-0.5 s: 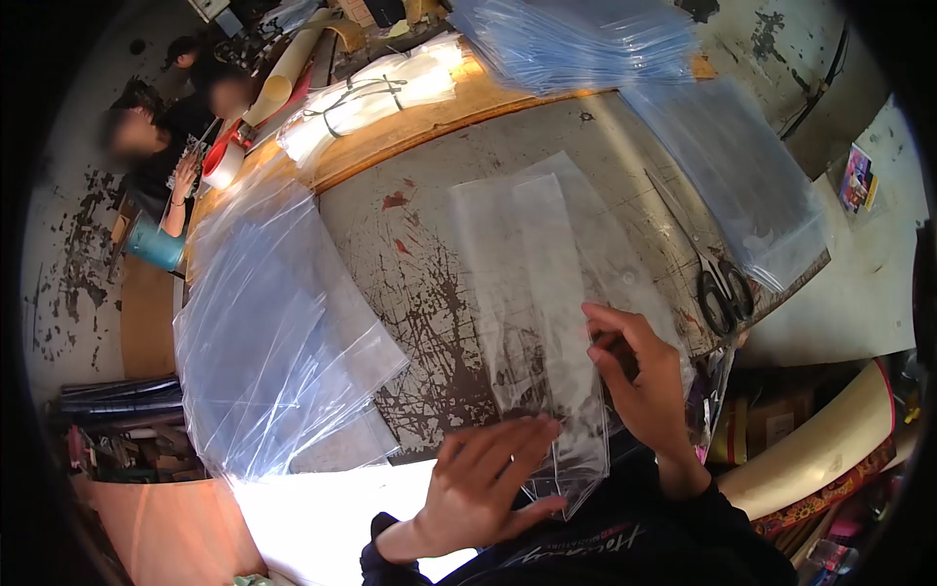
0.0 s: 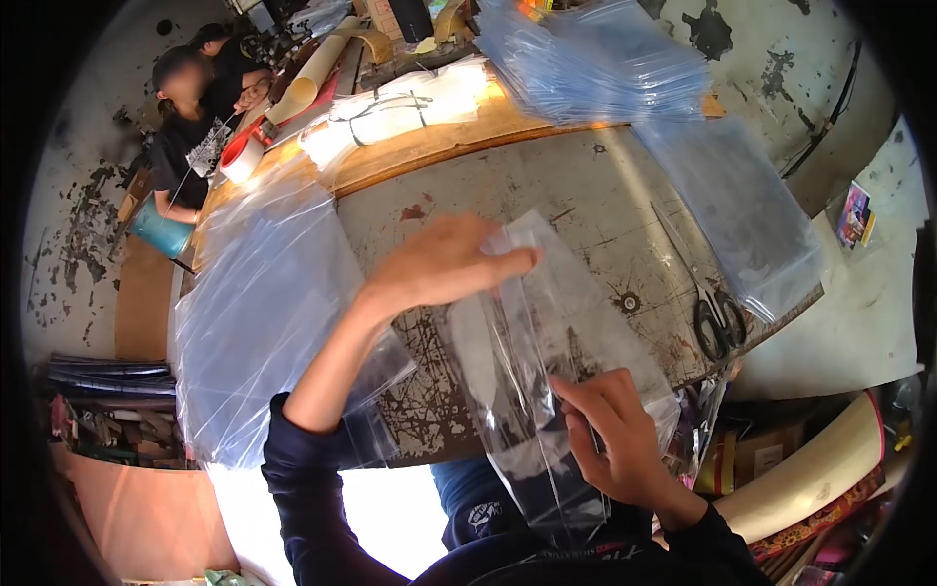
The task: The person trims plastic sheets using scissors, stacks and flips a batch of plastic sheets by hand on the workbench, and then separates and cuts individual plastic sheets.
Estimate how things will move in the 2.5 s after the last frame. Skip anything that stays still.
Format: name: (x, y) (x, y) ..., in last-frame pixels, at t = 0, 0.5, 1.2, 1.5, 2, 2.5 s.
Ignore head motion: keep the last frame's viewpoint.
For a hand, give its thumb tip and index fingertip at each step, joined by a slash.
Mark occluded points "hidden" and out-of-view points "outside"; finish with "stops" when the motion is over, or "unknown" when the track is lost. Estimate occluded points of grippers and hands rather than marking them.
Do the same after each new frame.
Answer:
folded clear plastic sheet: (523, 388) (511, 370) (520, 366) (526, 368) stops
large black-handled scissors: (701, 292) (695, 281) (580, 293) (589, 340) (584, 328) (583, 319)
left hand: (535, 258)/(490, 238) (515, 256)/(506, 268) (529, 274)/(518, 284) (538, 273)/(534, 283) stops
right hand: (585, 416)/(567, 374) (719, 321)/(726, 290) (563, 425)/(567, 332) (553, 411)/(572, 344) (540, 391)/(566, 343) (535, 397)/(568, 350)

